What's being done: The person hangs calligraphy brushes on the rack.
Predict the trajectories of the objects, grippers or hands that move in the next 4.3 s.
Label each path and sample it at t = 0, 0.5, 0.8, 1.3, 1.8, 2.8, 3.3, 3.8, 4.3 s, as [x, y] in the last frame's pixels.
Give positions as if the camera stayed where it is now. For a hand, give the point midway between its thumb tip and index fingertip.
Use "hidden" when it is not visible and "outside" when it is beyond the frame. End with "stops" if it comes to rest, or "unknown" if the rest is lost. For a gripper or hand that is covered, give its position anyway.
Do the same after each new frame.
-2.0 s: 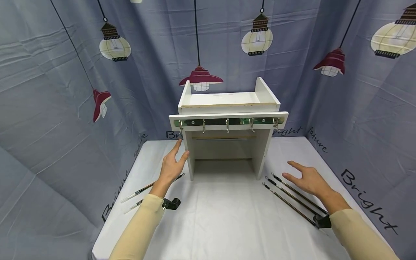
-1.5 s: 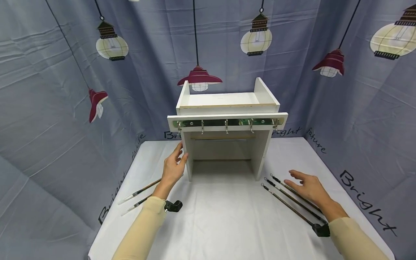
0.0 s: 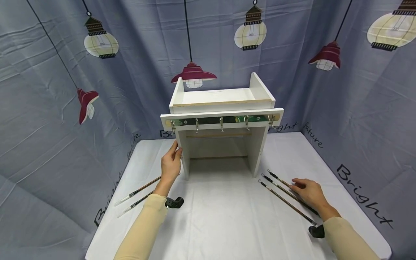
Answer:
brown calligraphy brush: [296, 192] [296, 192] [296, 191] [297, 190] [300, 185] [297, 168] [295, 163] [293, 162] [288, 163]
right hand: [297, 184] [295, 185] [294, 186] [295, 185] [299, 181] [301, 166] [298, 160] [295, 157] [292, 156]

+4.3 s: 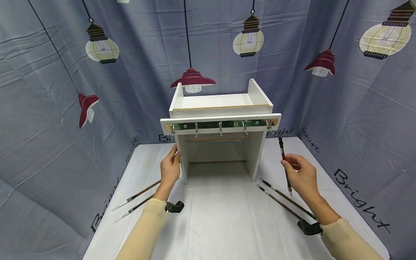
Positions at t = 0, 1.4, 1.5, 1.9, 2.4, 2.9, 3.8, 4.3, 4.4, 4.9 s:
brown calligraphy brush: [286, 167] [276, 167] [274, 166] [269, 165] [263, 161] stops
right hand: [289, 160] [280, 159] [279, 158] [274, 158] [270, 155] [270, 154] [289, 172] [297, 185] [297, 187] [296, 194]

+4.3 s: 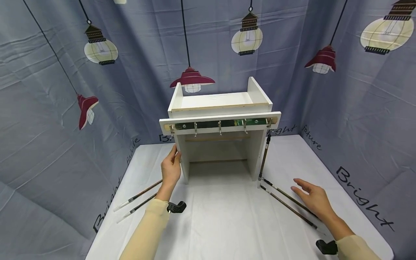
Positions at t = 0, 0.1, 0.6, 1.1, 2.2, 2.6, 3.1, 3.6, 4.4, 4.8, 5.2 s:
brown calligraphy brush: [294, 201] [294, 201] [294, 201] [294, 201] [295, 200] [297, 200] [299, 198] [299, 193] [300, 185] [300, 183] [298, 180]
right hand: [299, 184] [299, 186] [297, 193] [296, 194] [297, 196] [297, 195] [299, 193] [300, 188] [303, 181] [303, 178] [301, 176]

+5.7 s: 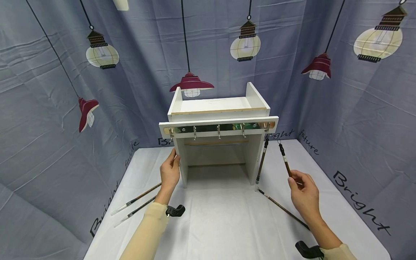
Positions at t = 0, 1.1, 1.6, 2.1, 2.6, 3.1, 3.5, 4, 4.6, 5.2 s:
brown calligraphy brush: [292, 181] [271, 174] [261, 174] [256, 175] [253, 175] [252, 175] [248, 172] [242, 169] [240, 166] [241, 166]
right hand: [296, 176] [272, 168] [264, 170] [259, 171] [257, 171] [256, 171] [252, 170] [247, 168] stops

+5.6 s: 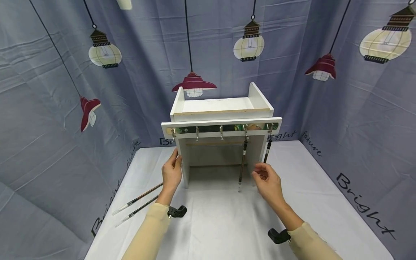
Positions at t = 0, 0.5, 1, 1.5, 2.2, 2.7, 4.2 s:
right hand: [259, 170] [274, 178] [287, 187] [290, 193] [287, 201] [285, 204] [287, 207]

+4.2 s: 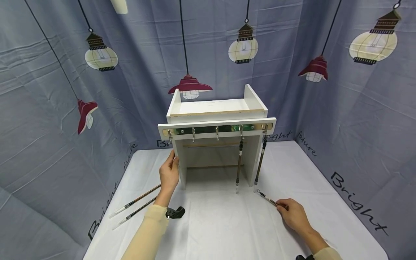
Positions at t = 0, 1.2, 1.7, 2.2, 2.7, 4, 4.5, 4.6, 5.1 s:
brown calligraphy brush: [287, 213] [285, 203] [276, 197] [263, 187] [246, 181] [227, 175] stops
right hand: [283, 206] [279, 194] [274, 186] [264, 179] [248, 173] [229, 165] stops

